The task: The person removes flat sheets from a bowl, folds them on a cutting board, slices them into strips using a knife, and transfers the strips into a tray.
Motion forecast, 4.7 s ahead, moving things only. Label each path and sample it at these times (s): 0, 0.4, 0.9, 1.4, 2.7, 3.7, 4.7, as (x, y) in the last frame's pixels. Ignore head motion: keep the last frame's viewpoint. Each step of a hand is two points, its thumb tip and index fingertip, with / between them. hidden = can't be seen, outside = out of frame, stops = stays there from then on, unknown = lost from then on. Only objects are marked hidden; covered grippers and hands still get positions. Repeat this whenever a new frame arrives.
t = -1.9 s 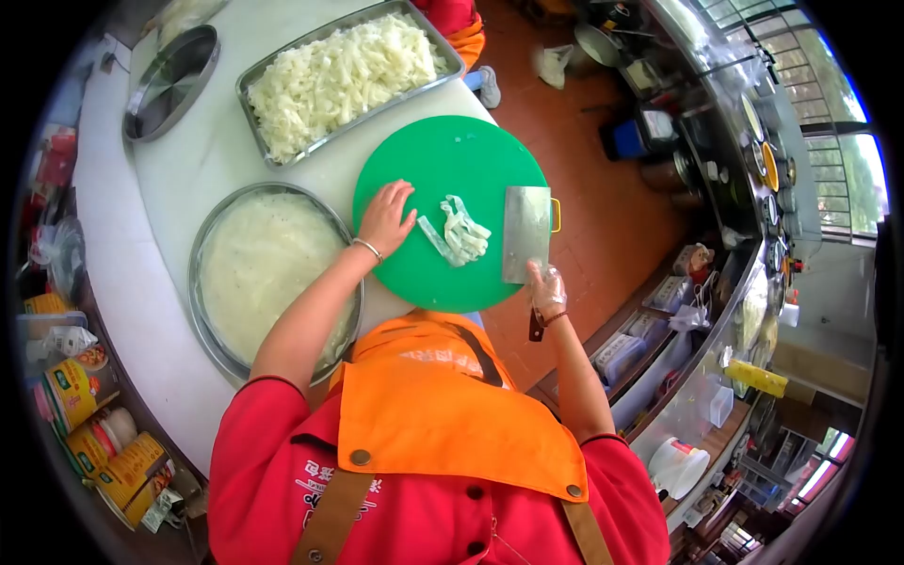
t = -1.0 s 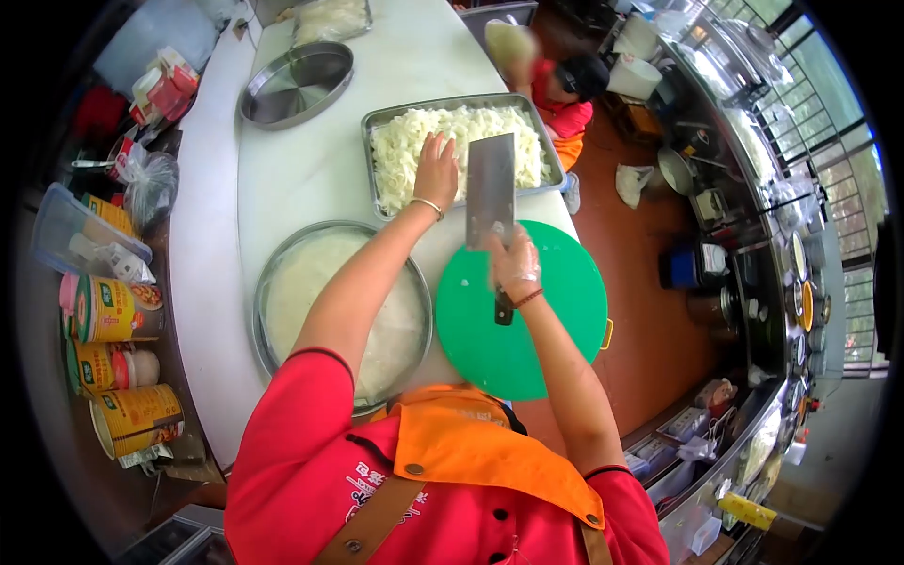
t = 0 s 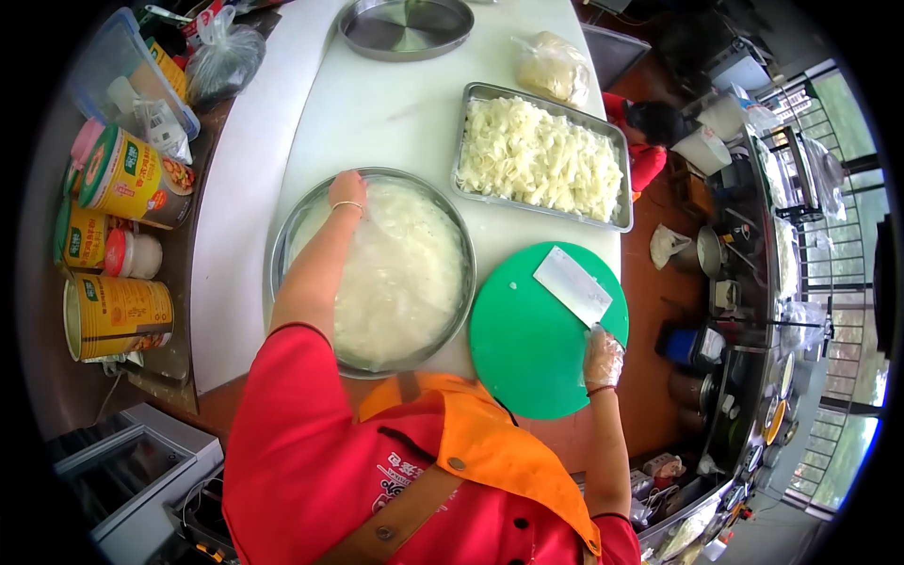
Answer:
translucent white noodle sheet: (381, 273) (384, 272) (377, 278) (367, 282) (390, 301) (577, 330) (539, 335)
left hand: (364, 182)/(358, 181) (365, 183)/(357, 180) (361, 200)/(361, 196) (399, 314)/(403, 307) (318, 298)/(314, 289) (478, 326)/(478, 318) (521, 345)/(535, 332)
right hand: (590, 338)/(595, 330) (583, 367)/(583, 360) (548, 348)/(546, 336) (426, 271)/(419, 277) (457, 271)/(459, 265) (655, 381)/(654, 379) (592, 325)/(601, 324)

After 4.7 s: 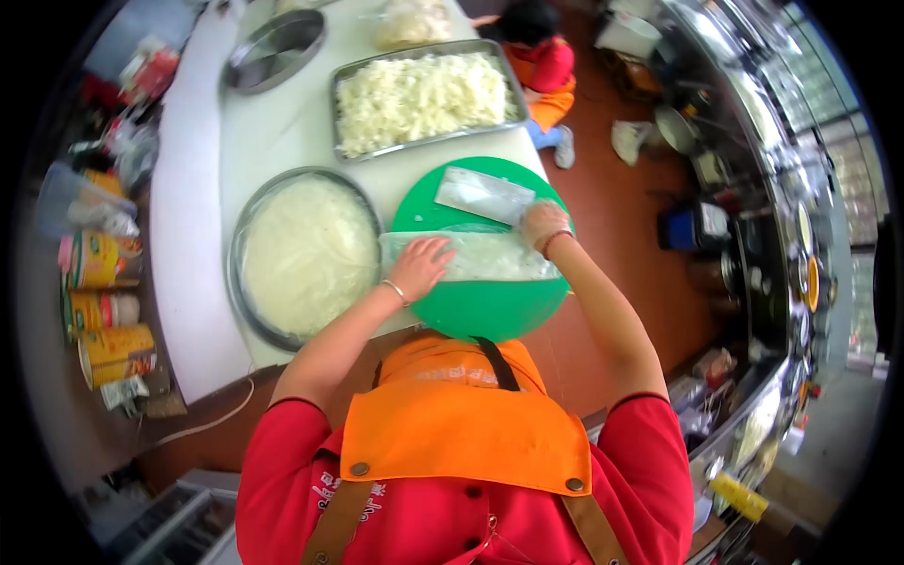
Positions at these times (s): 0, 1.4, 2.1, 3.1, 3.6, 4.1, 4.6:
left hand: (443, 270)/(451, 252) (280, 193)/(274, 194) (277, 194)/(273, 193) (298, 192)/(299, 187) (311, 183)/(309, 182) (310, 179)/(311, 176) (314, 245)/(313, 246)
right hand: (520, 227)/(533, 222) (431, 298)/(425, 286) (427, 308)/(425, 299) (406, 306)/(400, 303) (416, 311)/(408, 305) (417, 311)/(411, 306) (339, 265)/(344, 269)

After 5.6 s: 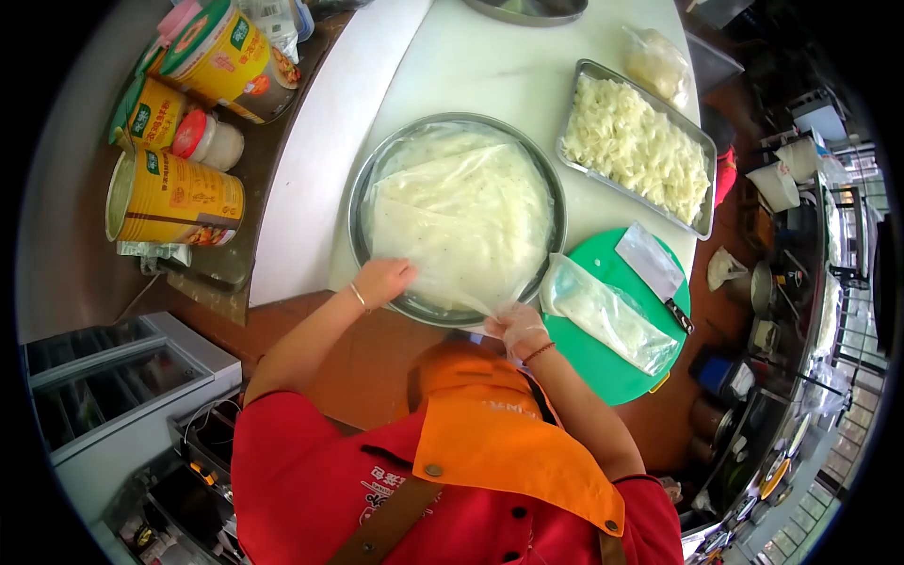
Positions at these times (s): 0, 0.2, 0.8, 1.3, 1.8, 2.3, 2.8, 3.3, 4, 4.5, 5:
steel cleaver with black handle: (654, 270) (654, 270) (654, 270) (654, 270) (654, 270) (654, 270) (655, 272) (682, 368) (678, 371) (675, 370) (658, 363)
translucent white noodle sheet: (456, 233) (459, 232) (462, 234) (419, 258) (631, 274) (569, 301) (549, 297) (535, 283) stops
left hand: (404, 277)/(406, 274) (414, 303)/(414, 298) (413, 231)/(410, 216) (414, 246)/(409, 241) (622, 296)/(623, 283) (603, 292)/(606, 278) (593, 275)/(613, 263) (693, 334)/(694, 331) (692, 343)/(701, 341) (680, 338)/(689, 337) (668, 335)/(677, 329)
right hand: (490, 325)/(493, 324) (501, 332)/(503, 330) (520, 264)/(523, 265) (522, 333)/(513, 315) (724, 369)/(724, 363) (687, 344)/(691, 343) (676, 311)/(674, 311) (666, 404)/(665, 408) (665, 400)/(659, 407) (662, 397)/(656, 407) (637, 402)/(642, 407)

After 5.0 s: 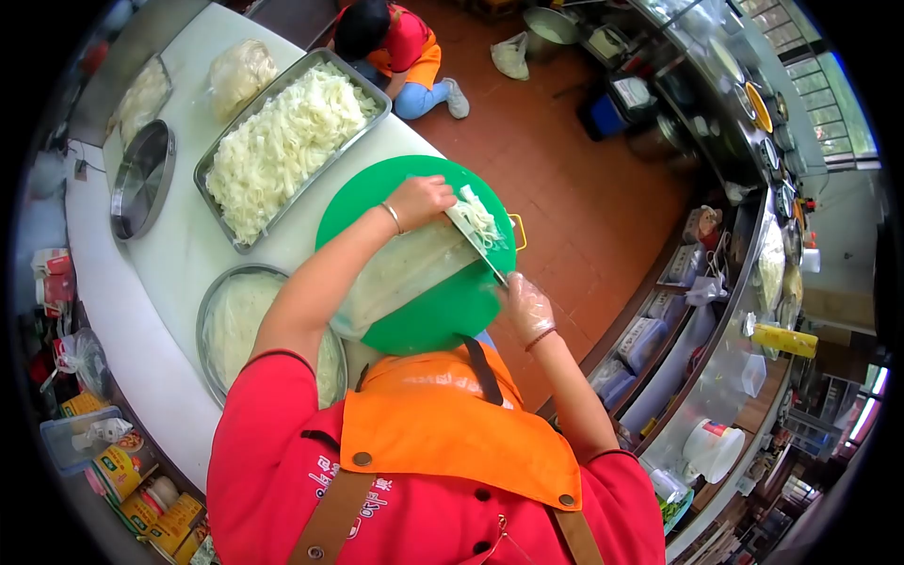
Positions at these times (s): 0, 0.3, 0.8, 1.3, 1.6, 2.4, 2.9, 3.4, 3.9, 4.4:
steel cleaver with black handle: (475, 242) (465, 244) (458, 247) (448, 252) (438, 258) (420, 259) (413, 270) (405, 274) (395, 285) (389, 293)
left hand: (445, 218)/(441, 207) (436, 216)/(434, 205) (423, 217)/(421, 206) (414, 227)/(411, 216) (409, 236)/(405, 226) (388, 230)/(382, 217) (374, 239)/(368, 230) (367, 252)/(360, 242) (362, 272)/(351, 258) (348, 274)/(337, 262)
right hand: (496, 294)/(511, 287) (484, 292)/(497, 291) (477, 293)/(492, 288) (469, 304)/(484, 294) (455, 301)/(470, 297) (440, 296)/(456, 293) (430, 308)/(447, 303) (422, 317)/(438, 312) (410, 327)/(427, 320) (402, 332)/(419, 324)

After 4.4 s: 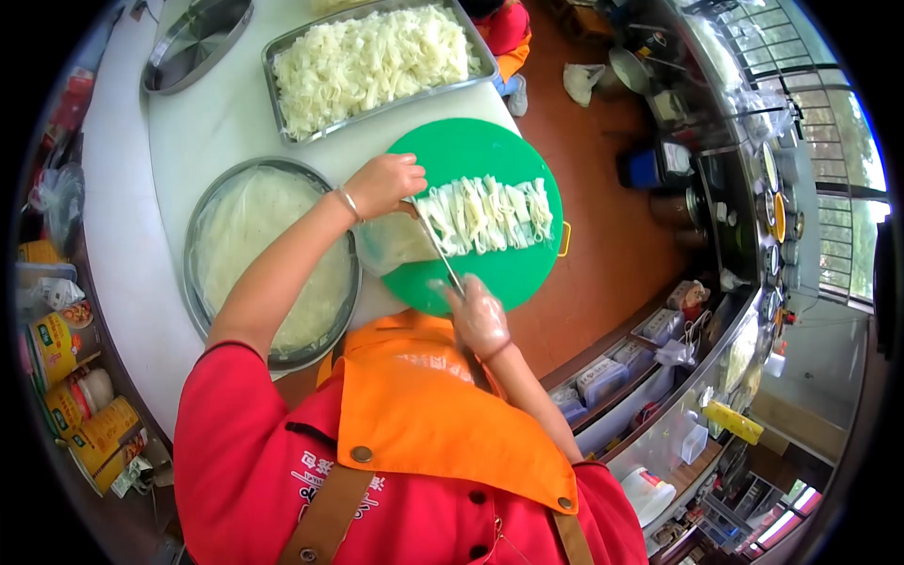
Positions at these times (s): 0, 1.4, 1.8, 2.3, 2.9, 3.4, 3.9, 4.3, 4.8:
steel cleaver with black handle: (436, 243) (413, 245) (449, 168) (433, 147) stops
large bunch of noodle strips: (486, 215) (486, 215) (486, 215) (470, 224) (448, 225) (402, 59) (403, 37) (385, 15) hidden
small piece of noodle sheet: hidden (374, 247) (364, 231) stops
left hand: (410, 207)/(408, 191) (385, 231)/(387, 200) (391, 226)/(385, 217) (406, 216)/(403, 222) (433, 188)/(436, 186) (375, 9)/(367, 19) (373, 26)/(363, 17) (427, 48)/(417, 31) (477, 219)/(473, 214)
right hand: (445, 285)/(462, 284) (424, 298)/(440, 296) (494, 212)/(517, 209) (539, 192)/(552, 198) (441, 201)/(441, 189) (407, 39)/(391, 23) (414, 9)/outside outside/(434, 0) (480, 129)/(491, 110)

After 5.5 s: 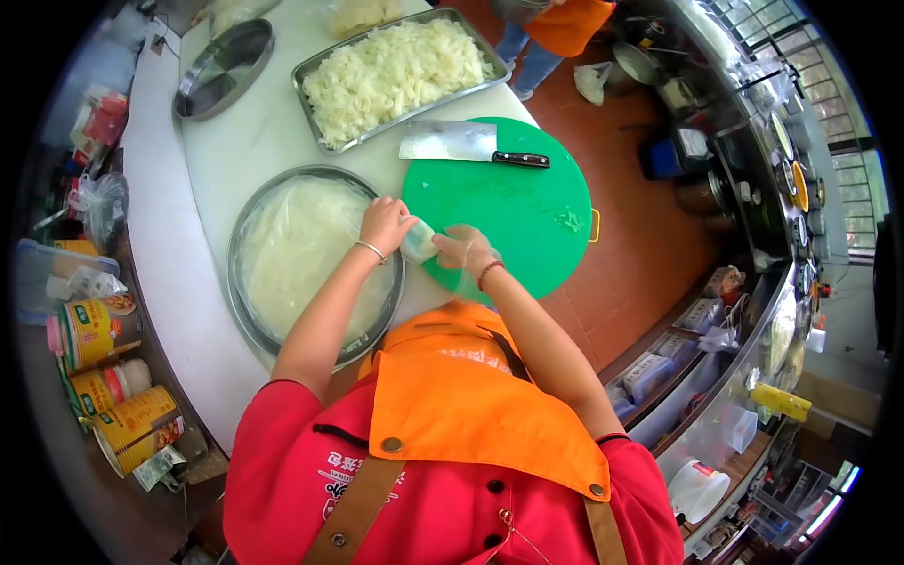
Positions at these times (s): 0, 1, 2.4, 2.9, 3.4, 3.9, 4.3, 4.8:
steel cleaver with black handle: (462, 144) (462, 144) (464, 151) (495, 209) (483, 201) (493, 206) (487, 216) (484, 218)
small piece of noodle sheet: (420, 240) (495, 228) (485, 221) (481, 219) (469, 205) (474, 214) (477, 226) (473, 225)
left hand: (411, 222)/(401, 216) (501, 263)/(506, 255) (469, 250)/(484, 236) (471, 243)/(488, 230) (475, 241)/(490, 232) (477, 249)/(494, 241) (469, 244)/(482, 232) (464, 245)/(471, 235)
right hand: (433, 240)/(444, 235) (501, 264)/(498, 250) (500, 178)/(494, 147) (527, 253)/(532, 252) (502, 243)/(514, 247) (510, 251)/(521, 252) (505, 259)/(518, 262) (514, 267)/(519, 259)

